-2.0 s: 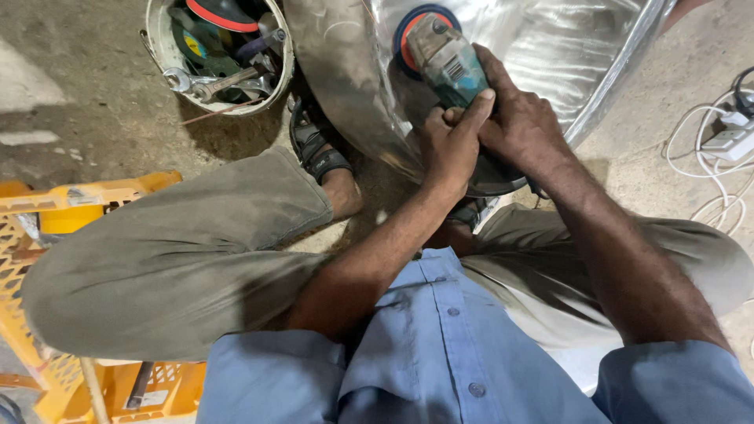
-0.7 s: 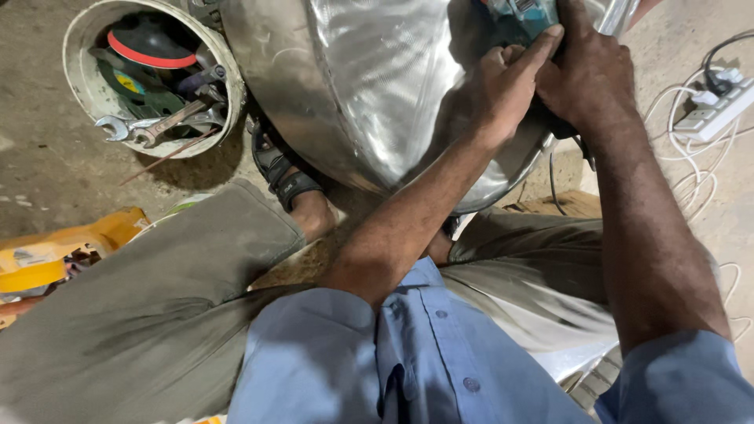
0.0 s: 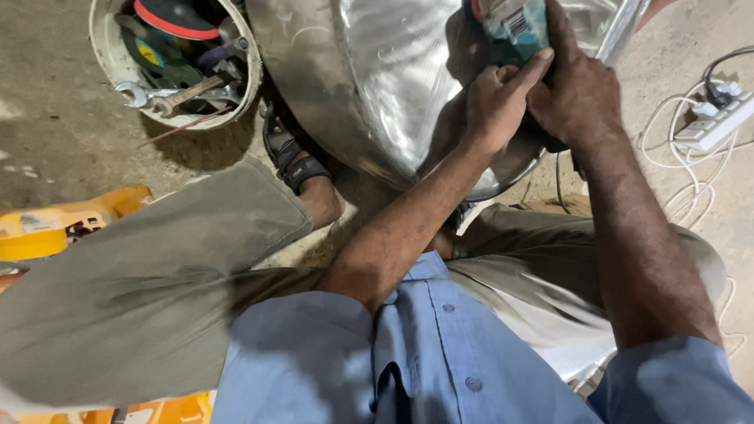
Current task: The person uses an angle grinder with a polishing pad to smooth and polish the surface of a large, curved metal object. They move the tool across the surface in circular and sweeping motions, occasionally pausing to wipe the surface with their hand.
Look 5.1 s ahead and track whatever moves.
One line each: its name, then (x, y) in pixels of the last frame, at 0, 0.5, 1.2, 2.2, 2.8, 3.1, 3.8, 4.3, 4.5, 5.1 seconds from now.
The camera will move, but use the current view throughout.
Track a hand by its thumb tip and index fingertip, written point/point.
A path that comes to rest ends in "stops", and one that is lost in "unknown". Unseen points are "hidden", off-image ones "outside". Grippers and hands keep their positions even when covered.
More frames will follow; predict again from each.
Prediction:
teal angle grinder with polishing pad: (521, 35) (464, 84) (416, 126) (539, 20) (542, 23) (503, 59) (435, 117) (434, 129) (458, 104) (538, 28)
left hand: (542, 59)/(518, 93) (489, 98)/(482, 133) (443, 143)/(434, 163) (559, 42)/(545, 79) (560, 45)/(543, 80) (527, 76)/(516, 107) (462, 131)/(447, 154) (460, 144)/(446, 166) (485, 119)/(468, 145) (558, 49)/(563, 74)
right hand: (538, 85)/outside (481, 120)/(490, 46) (420, 163)/(436, 93) (551, 59)/outside (554, 69)/outside (518, 104)/(531, 23) (450, 149)/(453, 83) (445, 164)/(449, 97) (473, 135)/(478, 67) (554, 72)/(568, 10)

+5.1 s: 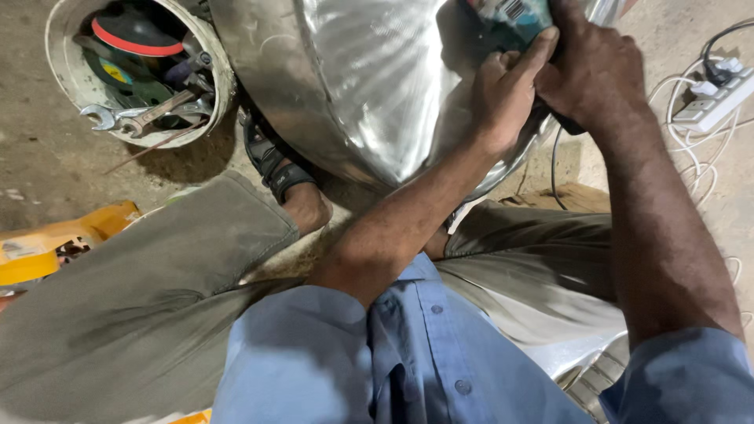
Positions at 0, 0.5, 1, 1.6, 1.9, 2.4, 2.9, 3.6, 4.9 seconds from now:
teal angle grinder with polishing pad: (521, 19) (531, 20) (482, 80) (426, 136) (412, 149) (458, 121) (537, 30) (520, 43) (438, 180)
left hand: (542, 41)/(550, 67) (550, 39)/(546, 78) (510, 97)/(497, 141) (456, 151)/(443, 172) (444, 162)/(433, 179) (490, 136)/(471, 161) (566, 47)/(544, 97) (552, 54)/(532, 103) (467, 194)/(458, 208)
right hand: (541, 65)/outside (549, 52)/(564, 12) (496, 117)/(505, 43) (446, 169)/(443, 103) (433, 183)/(429, 115) (471, 156)/(476, 86) (550, 65)/(571, 24) (534, 79)/(556, 33) (453, 218)/(447, 147)

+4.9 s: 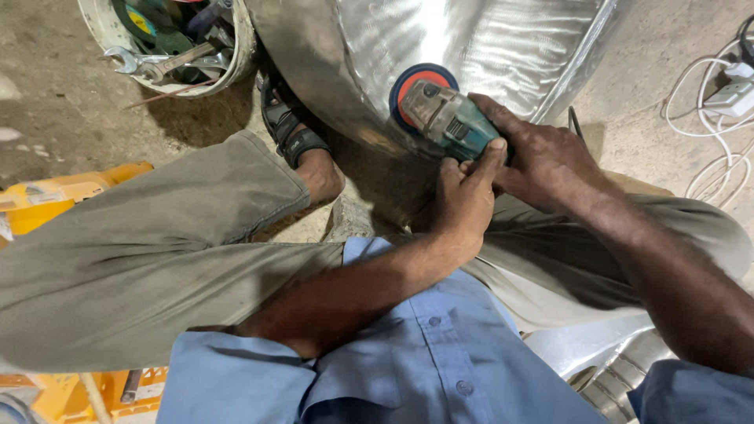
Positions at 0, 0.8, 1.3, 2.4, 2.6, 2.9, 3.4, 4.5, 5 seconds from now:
teal angle grinder with polishing pad: (467, 132) (540, 30) outside (492, 124) (583, 100) (682, 112) (672, 114) (548, 37) (478, 125)
large curved steel basin: (442, 49) (442, 49) (442, 49) (442, 49) (442, 49) (470, 12) (463, 18) (499, 30) (499, 30)
left hand: (496, 146)/(485, 165) (578, 46)/(564, 93) outside/(590, 30) (475, 151)/(475, 147) (389, 121)/(392, 114) (347, 73)/(359, 89) (332, 62)/(360, 62) (543, 44)/(550, 80) (481, 131)/(486, 150)
right hand: (480, 172)/(478, 95) (555, 81)/outside (596, 7)/outside (479, 150)/(509, 84) (568, 138)/(589, 88) (663, 135)/(666, 109) (672, 127)/(660, 109) (537, 77)/(571, 9) (474, 161)/(485, 85)

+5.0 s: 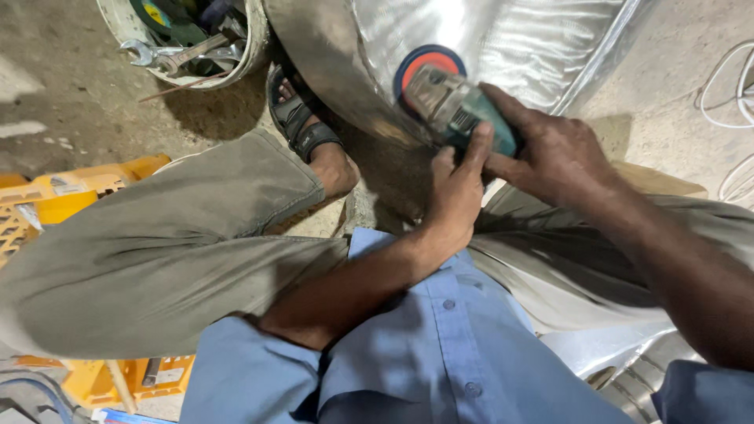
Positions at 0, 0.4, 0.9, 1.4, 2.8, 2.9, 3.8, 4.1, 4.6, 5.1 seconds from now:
teal angle grinder with polishing pad: (481, 125) (503, 133) (688, 122) (740, 141) (589, 195) (593, 186) (583, 200) (619, 157) (666, 136) (722, 124)
large curved steel basin: (454, 41) (454, 41) outside outside outside outside outside outside outside outside
left hand: (482, 131)/(491, 149) (472, 160)/(477, 170) (309, 56)/(331, 49) (343, 23)/(364, 13) outside outside outside outside outside outside
right hand: (476, 160)/(486, 84) (490, 170)/(509, 102) (663, 161)/(658, 140) (731, 186)/(667, 162) (599, 188)/(581, 177) (605, 182)/(583, 171) (587, 215)/(573, 184) (618, 184)/(579, 174) (646, 157)/(613, 150) (707, 145)/(656, 129)

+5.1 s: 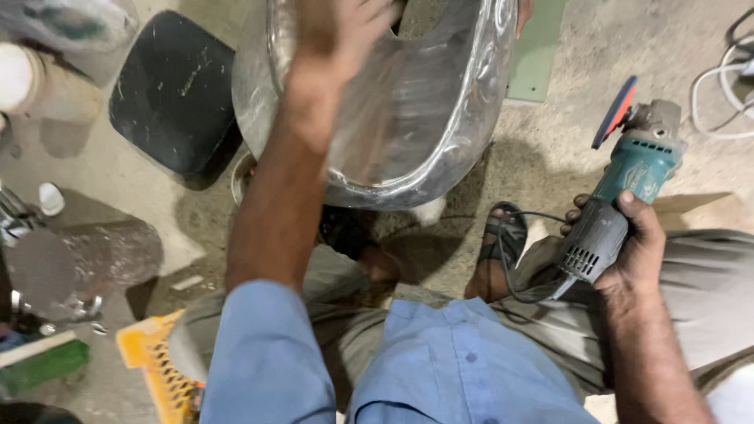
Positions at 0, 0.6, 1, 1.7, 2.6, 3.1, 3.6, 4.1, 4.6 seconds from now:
teal angle grinder with polishing pad: (633, 177) (634, 168) (617, 158) (625, 168) (620, 142) (615, 139) (580, 182) (573, 141) (557, 144)
large curved steel basin: (383, 94) (374, 97) (374, 74) (385, 54) (380, 68) (381, 81) (356, 111) (375, 98) (424, 78)
left hand: (283, 3)/(316, 17) (398, 246)/(397, 243) (364, 191)/(391, 171) (330, 180)/(358, 154) (297, 177)/(325, 152) (308, 179)/(334, 164) (284, 200)/(293, 177) (300, 206)/(296, 185) (351, 190)/(361, 168)
right hand: (626, 197)/(588, 197) (633, 184)/(596, 182) (614, 178)/(579, 184) (617, 187)/(582, 192) (610, 166)/(579, 169) (607, 170)/(576, 172) (597, 169)/(565, 177) (578, 174)/(550, 182) (557, 173)/(541, 163)

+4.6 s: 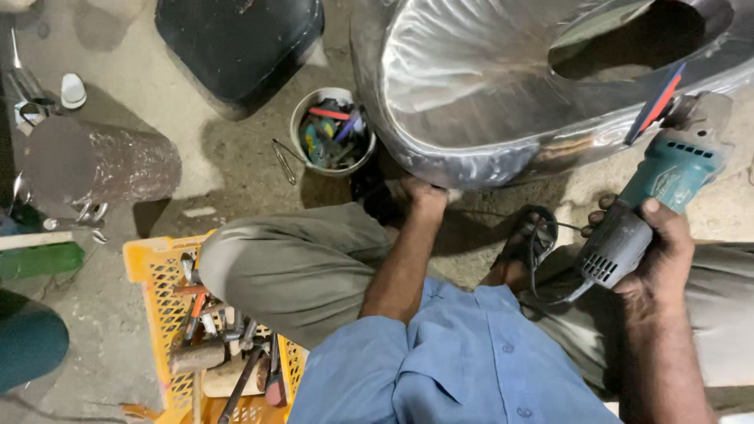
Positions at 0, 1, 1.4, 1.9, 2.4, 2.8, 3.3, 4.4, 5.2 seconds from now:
teal angle grinder with polishing pad: (663, 179) (679, 168) (660, 160) (653, 118) (610, 84) (591, 100) (586, 85) (565, 86) (477, 95)
large curved steel basin: (530, 71) (551, 65) (541, 82) (524, 71) stops
left hand: (405, 150)/(422, 133) (378, 102)/(399, 85) (388, 115)/(395, 124) (542, 178)/(541, 168) (615, 124)/(623, 124) (600, 124)/(589, 119) (588, 94)/(601, 115) (577, 92)/(568, 124) (484, 93)/(481, 121)
right hand: (655, 204)/(632, 191) (669, 189)/(627, 190) (646, 185)/(628, 178) (617, 143)/(643, 121) (608, 84)/(613, 86) (586, 88)/(590, 87) (576, 82)/(591, 85) (553, 91)/(582, 66) (469, 105)/(491, 79)

